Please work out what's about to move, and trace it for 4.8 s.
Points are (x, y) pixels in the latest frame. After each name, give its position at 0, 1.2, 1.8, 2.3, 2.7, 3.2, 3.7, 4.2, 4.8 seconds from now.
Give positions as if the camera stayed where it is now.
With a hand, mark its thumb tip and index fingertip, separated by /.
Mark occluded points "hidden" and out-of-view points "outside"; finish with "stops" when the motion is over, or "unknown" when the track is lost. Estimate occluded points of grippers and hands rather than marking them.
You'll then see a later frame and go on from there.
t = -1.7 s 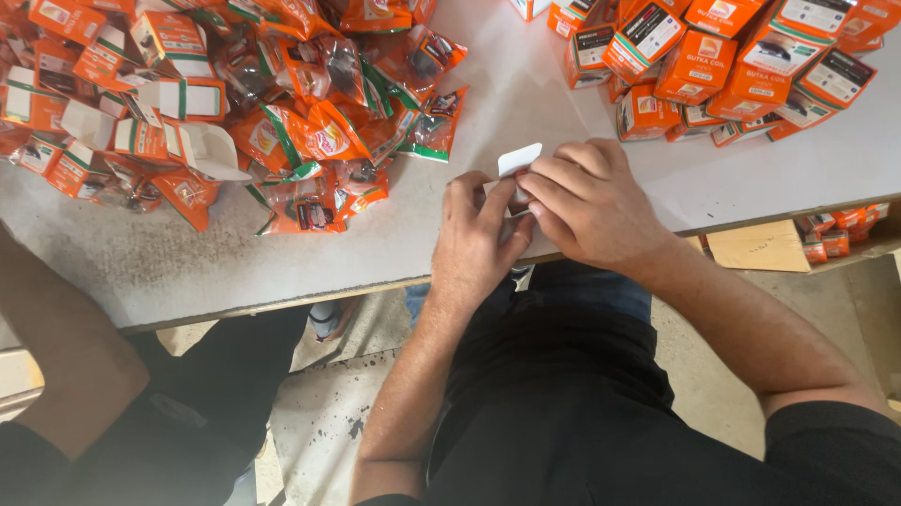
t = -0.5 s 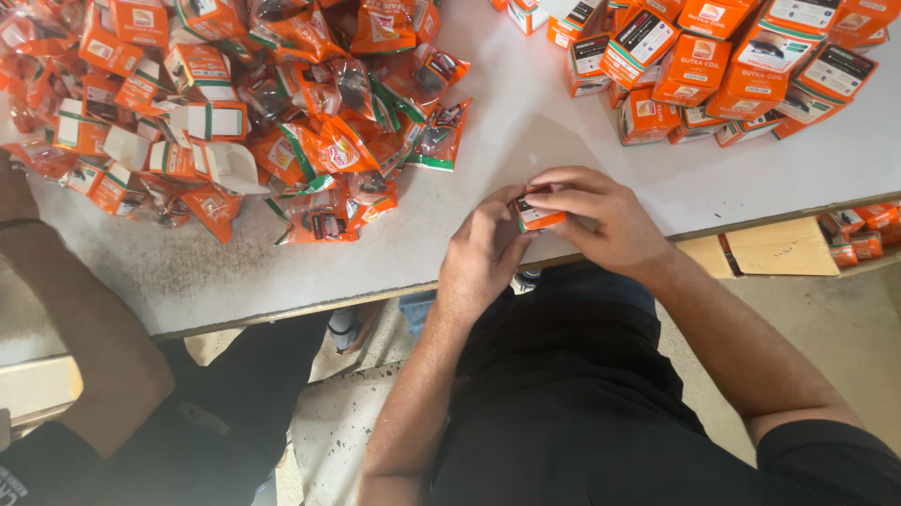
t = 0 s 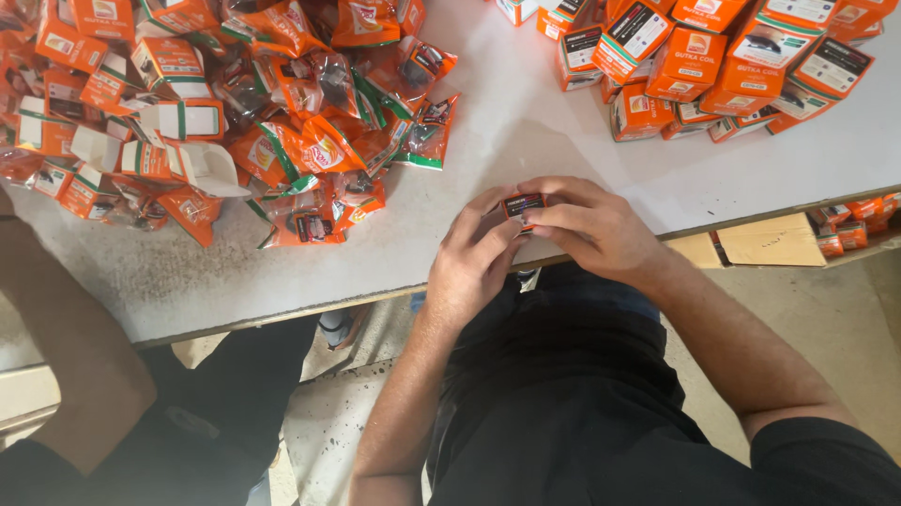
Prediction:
small orange carton: (522, 211) (529, 222) (699, 39) stops
small orange carton: hidden hidden outside outside (556, 83) (537, 197) (527, 195) (513, 189) (520, 199)
orange plastic packet: (427, 134) (427, 134) (441, 128) (577, 170) (588, 215) (575, 203) (584, 186) (520, 195) (525, 211)
left hand: (525, 240)/(521, 219) (516, 258)/(515, 235) (425, 136)/(446, 112) (522, 148)/(547, 115) unknown
right hand: (537, 231)/(531, 215) (538, 239)/(529, 222) (654, 112)/(664, 87) (569, 165)/(557, 129) (573, 200)/(571, 211) (538, 201)/(547, 182) (565, 201)/(575, 160) (539, 223)/(521, 196) (539, 225)/(529, 195)

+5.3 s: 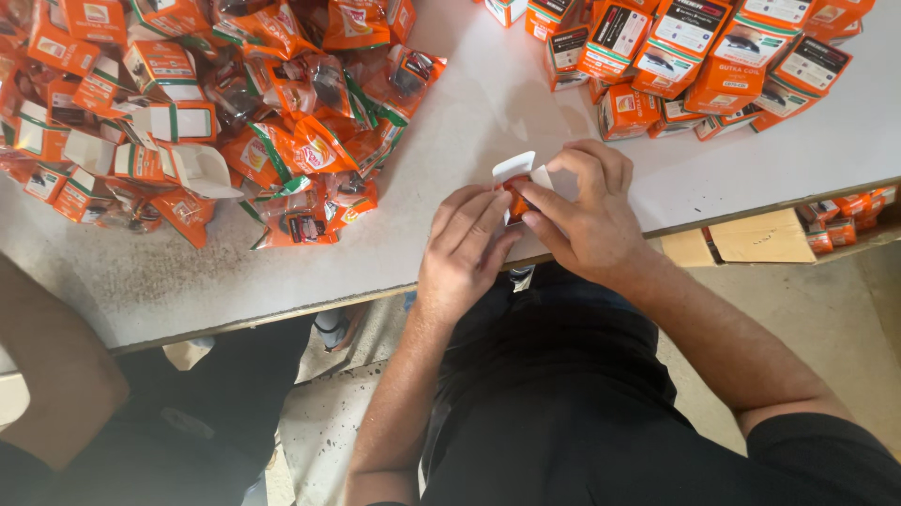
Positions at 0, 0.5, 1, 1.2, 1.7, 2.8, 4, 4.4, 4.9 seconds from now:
small orange carton: (518, 194) (517, 194) (517, 211) (517, 209) (522, 209) outside stops
small orange carton: hidden hidden hidden hidden hidden hidden (407, 3) (515, 216) (502, 229)
small orange carton: hidden hidden hidden hidden hidden hidden (435, 15) (491, 129) (452, 102)
orange plastic packet: (411, 74) (411, 74) (411, 74) (411, 74) (411, 74) (478, 84) (570, 185) (548, 174) hidden
left hand: (516, 234)/(506, 198) (516, 229)/(513, 207) (513, 227)/(490, 212) (516, 229)/(489, 207) (508, 244)/(511, 229) (485, 86)/(469, 52) (432, 40)/outside (474, 240)/(494, 193) (497, 259)/(475, 211)
right hand: (528, 216)/(520, 185) (532, 223)/(525, 194) (534, 236)/(517, 204) (527, 222)/(521, 201) (535, 229)/(524, 214) (571, 113)/(584, 23) (564, 168)/(555, 164) (516, 176)/(526, 136) (532, 208)/(523, 197)

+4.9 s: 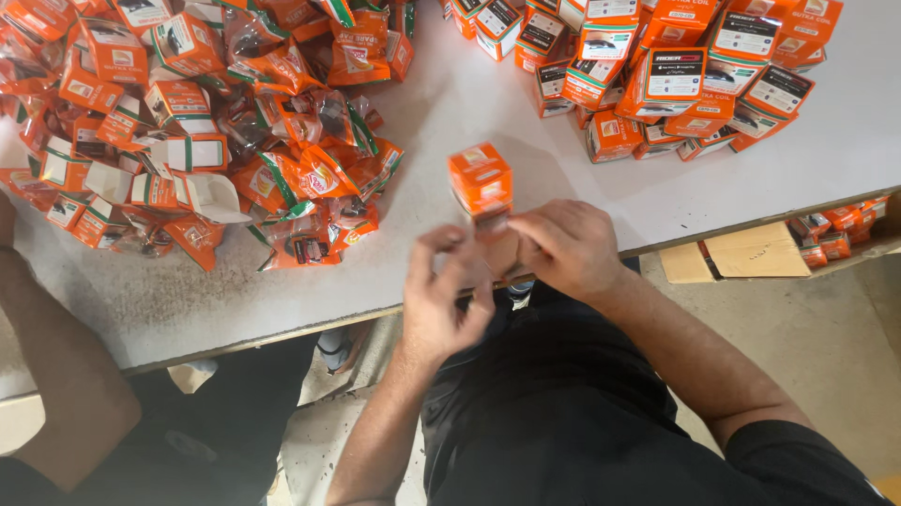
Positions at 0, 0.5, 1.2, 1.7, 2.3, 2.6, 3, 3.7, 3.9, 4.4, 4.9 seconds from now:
small orange carton: (498, 250) (499, 232) (502, 223) (491, 226) (497, 224) (505, 224) (517, 216) (514, 226) (511, 233) (509, 233) (598, 148)
orange plastic packet: hidden hidden (557, 246) (497, 245) (500, 232) (505, 228) (516, 219) (515, 227) hidden hidden hidden
left hand: (494, 279)/(471, 233) (475, 241)/(456, 197) (506, 253)/(486, 213) (505, 259)/(490, 207) (510, 255)/(495, 211) (510, 252)/(479, 215) (501, 254)/(503, 219) (513, 255)/(506, 236) (509, 253)/(482, 228) (506, 258)/(501, 243) (501, 250)/(489, 227)
right hand: (526, 229)/(517, 219) (525, 219)/(517, 205) (541, 257)/(557, 218) (511, 257)/(496, 232) (514, 237)/(513, 223) (512, 235)/(509, 226) (520, 246)/(536, 207) (526, 236)/(537, 204) (521, 260)/(515, 225) (521, 262)/(514, 237) (592, 178)/(592, 165)

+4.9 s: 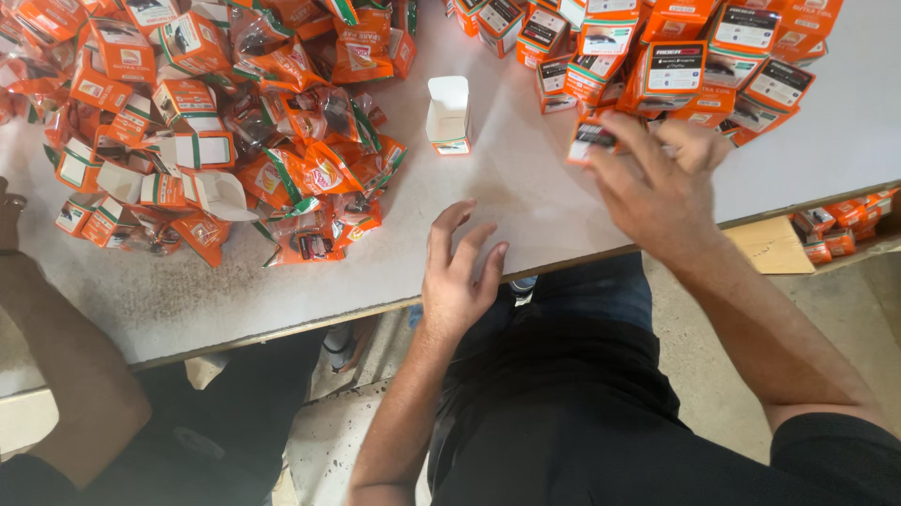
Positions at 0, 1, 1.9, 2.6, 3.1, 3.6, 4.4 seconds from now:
small orange carton: (597, 142) (621, 110) stops
small orange carton: hidden (384, 38) (462, 228) (509, 232) (519, 222) stops
orange plastic packet: (383, 160) hidden (511, 222) (549, 218) (574, 206) (513, 229) (516, 225)
left hand: (502, 245)/(491, 223) (402, 90)/(378, 62) (489, 251)/(442, 217) (486, 257)/(488, 237) (521, 248)/(497, 214) (521, 251)/(500, 207) (512, 251)/(511, 219)
right hand: (592, 173)/(592, 160) (491, 226)/(480, 210) (512, 241)/(512, 193) (527, 214)/(533, 191) (567, 223)/(581, 175) (534, 231)/(514, 209) (523, 252)/(521, 204)

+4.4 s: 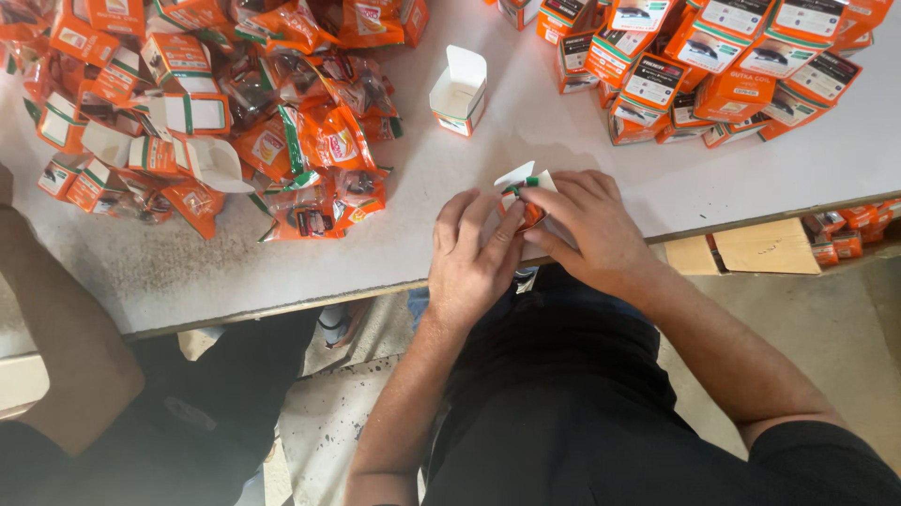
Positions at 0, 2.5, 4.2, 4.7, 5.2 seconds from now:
small orange carton: (524, 201) (676, 157) stops
orange plastic packet: hidden hidden hidden outside (477, 99)
left hand: (518, 235)/(520, 202) outside outside outside (454, 127)/(443, 97)

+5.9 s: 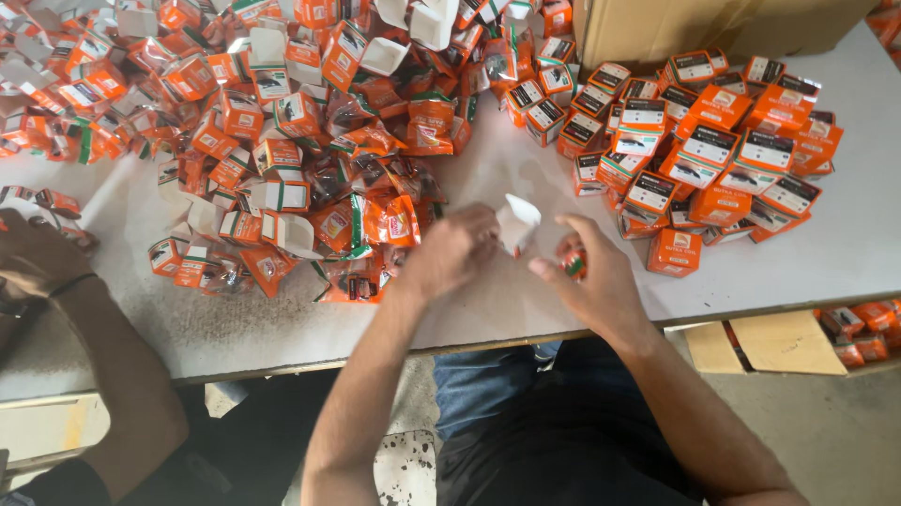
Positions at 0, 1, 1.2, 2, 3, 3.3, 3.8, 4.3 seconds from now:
small orange carton: (514, 228) (544, 292) (538, 290) (536, 288) (541, 301) stops
orange plastic packet: (573, 261) (583, 292) (590, 287) (538, 297) (542, 303) hidden hidden hidden
left hand: (492, 251)/(497, 236) (545, 328)/(527, 290) (539, 319)/(525, 273) (538, 325)/(528, 276) (542, 327)/(530, 306) (538, 326)/(515, 298) (529, 328)/(531, 318) (531, 331)/(533, 315)
right hand: (546, 263)/(563, 235) (569, 300)/(576, 270) (579, 306)/(606, 262) (546, 311)/(541, 286) (552, 303)/(555, 260) (546, 319)/(543, 289) (549, 336)/(533, 296) (550, 333)/(538, 309)

